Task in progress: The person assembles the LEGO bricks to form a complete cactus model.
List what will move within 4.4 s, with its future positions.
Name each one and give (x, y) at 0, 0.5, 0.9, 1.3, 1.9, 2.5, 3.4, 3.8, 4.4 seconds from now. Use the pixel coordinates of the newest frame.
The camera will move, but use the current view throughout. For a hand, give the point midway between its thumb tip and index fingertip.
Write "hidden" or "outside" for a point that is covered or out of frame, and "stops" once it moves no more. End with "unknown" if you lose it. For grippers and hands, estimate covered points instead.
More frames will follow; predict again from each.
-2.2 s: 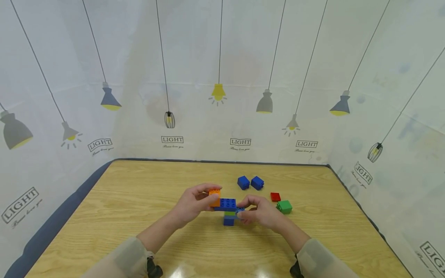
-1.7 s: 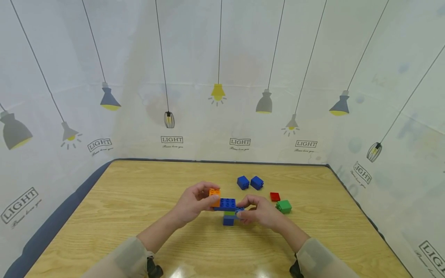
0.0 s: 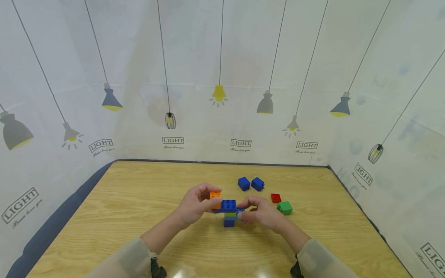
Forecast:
right hand: (238, 208) (238, 207) (238, 208) (237, 207) (237, 208) (237, 208) (251, 195) (270, 186) (274, 192)

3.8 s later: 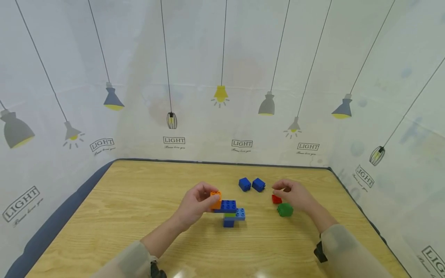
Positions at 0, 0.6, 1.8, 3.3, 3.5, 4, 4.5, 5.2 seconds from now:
flat red brick: (277, 199) (276, 199) (278, 184) (251, 202) (249, 205) (245, 209) stops
right hand: (270, 187) (274, 192) (272, 181) (253, 201) (248, 201) (243, 206) stops

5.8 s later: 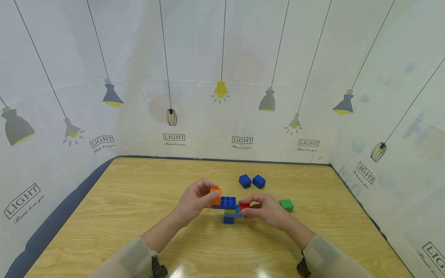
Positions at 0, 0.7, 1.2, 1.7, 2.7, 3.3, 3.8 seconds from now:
green square brick: (286, 205) (286, 205) (286, 205) (286, 205) (286, 205) (284, 204) (272, 200)
right hand: (240, 204) (240, 204) (250, 197) (272, 192) (278, 203) (277, 202) (267, 196)

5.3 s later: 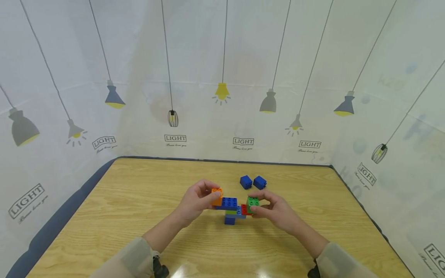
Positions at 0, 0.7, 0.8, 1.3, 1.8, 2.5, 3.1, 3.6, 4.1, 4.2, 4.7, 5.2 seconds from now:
right hand: (249, 199) (250, 199) (249, 199) (249, 198) (249, 197) (249, 198) (251, 196) (264, 186) (265, 179) (263, 178) (260, 177) (259, 180)

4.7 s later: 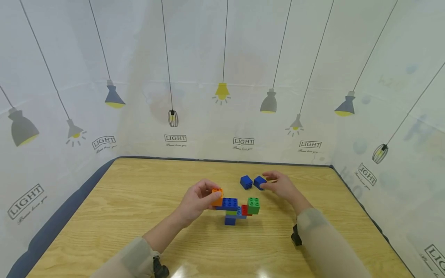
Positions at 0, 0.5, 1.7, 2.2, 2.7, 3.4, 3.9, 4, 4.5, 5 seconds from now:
blue square brick: (260, 182) (260, 182) (269, 179) (263, 182) (253, 185) (238, 196) (235, 197) stops
right hand: (260, 177) (259, 180) (268, 175) (262, 177) (253, 180) (235, 191) (232, 190) stops

